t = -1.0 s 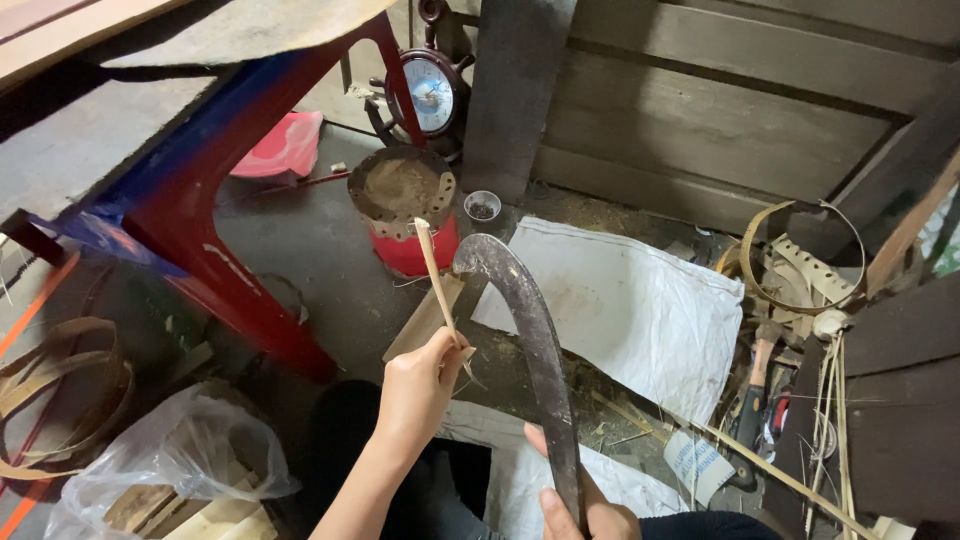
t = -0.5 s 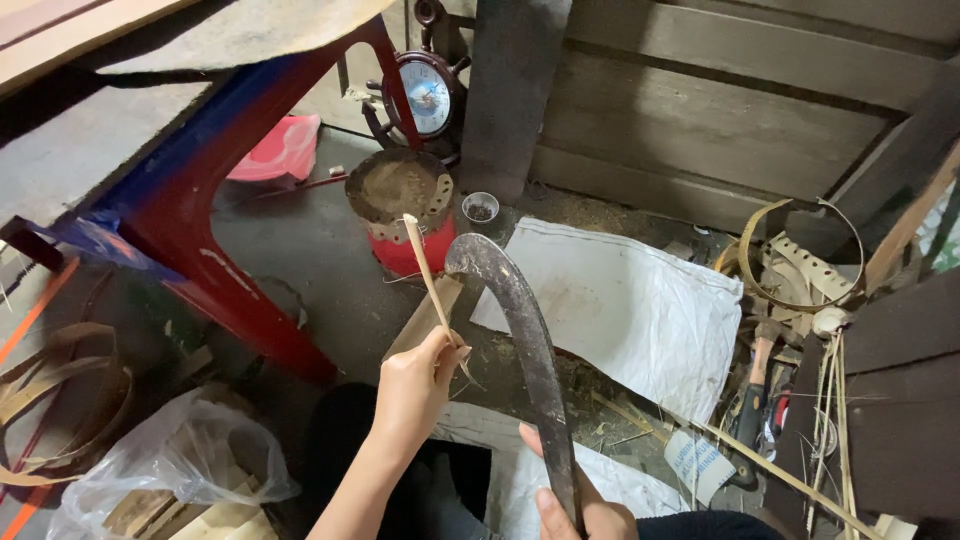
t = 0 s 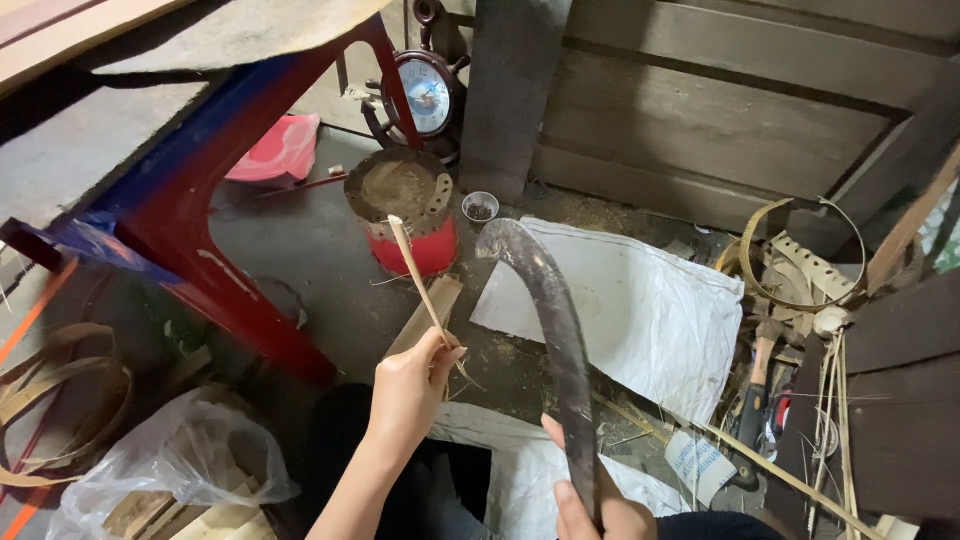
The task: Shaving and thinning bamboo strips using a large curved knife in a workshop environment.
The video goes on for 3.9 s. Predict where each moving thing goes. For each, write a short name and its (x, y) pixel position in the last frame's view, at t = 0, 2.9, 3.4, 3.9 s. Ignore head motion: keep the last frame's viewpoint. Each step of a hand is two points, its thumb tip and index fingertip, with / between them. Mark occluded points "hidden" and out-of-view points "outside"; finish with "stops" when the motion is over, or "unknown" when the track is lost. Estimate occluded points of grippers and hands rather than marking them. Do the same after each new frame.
large curved knife: (569, 353) hidden (625, 339) (633, 340)
thin bamboo strip: (422, 288) (532, 307) stops
left hand: (457, 350)/(451, 356) (510, 362)/(495, 370) stops

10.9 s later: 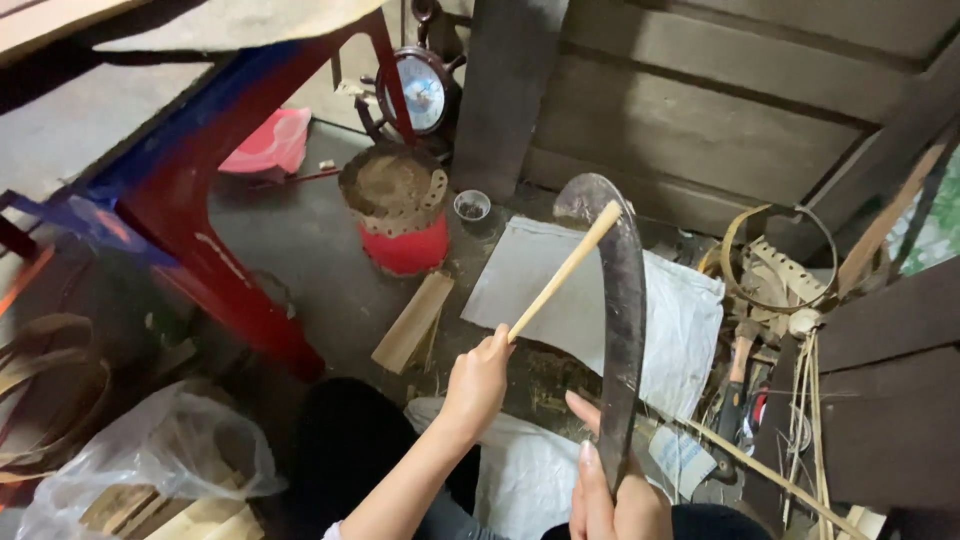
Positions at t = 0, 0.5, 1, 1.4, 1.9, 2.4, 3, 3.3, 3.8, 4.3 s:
large curved knife: (626, 315) (613, 314) (625, 310) (591, 307) (593, 324) (603, 324) (577, 331) (591, 341) (586, 351) (602, 349)
thin bamboo strip: (557, 280) (546, 282) (562, 279) (545, 278) (564, 267) (573, 266) (555, 263) (581, 257) (584, 272) (612, 258)
left hand: (511, 345)/(506, 344) (502, 358)/(497, 352) (498, 394)/(468, 347) (496, 367)/(496, 366) (496, 395)/(466, 344) (504, 358)/(505, 352) (499, 393)/(482, 368) (512, 365)/(505, 367) (492, 396)/(472, 354) (500, 350)/(495, 353)
right hand: (590, 439)/(570, 394) (583, 443)/(563, 392) (589, 422)/(568, 379) (571, 439)/(568, 390) (578, 427)/(575, 378) (592, 449)/(585, 394) (569, 430)/(558, 390) (583, 443)/(571, 393) (575, 429)/(557, 403) (590, 451)/(572, 411)

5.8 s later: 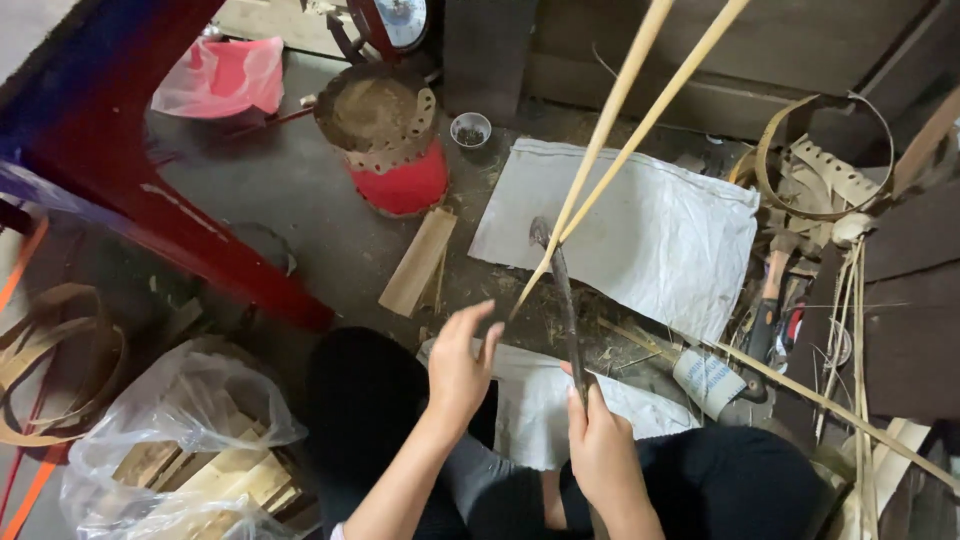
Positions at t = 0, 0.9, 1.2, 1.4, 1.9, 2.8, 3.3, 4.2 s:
large curved knife: (569, 312) (538, 328) (561, 314) (573, 310) (593, 304) (560, 328) (580, 340) (590, 326)
thin bamboo strip: (578, 202) (547, 195) (575, 200) (587, 199) (609, 198) (564, 201) (591, 182) (625, 213)
left hand: (496, 328)/(491, 306) (533, 229)/(521, 235) (487, 234)/(474, 197) (453, 264)/(448, 241) (452, 284)/(445, 262) (559, 221)/(538, 162) (621, 225)/(634, 191) (495, 296)/(455, 229)
right hand: (573, 394)/(562, 365) (552, 411)/(542, 379) (564, 404)/(564, 376) (577, 394)/(566, 369) (589, 395)/(578, 363) (573, 417)/(566, 389) (586, 425)/(582, 394) (591, 413)/(582, 395)

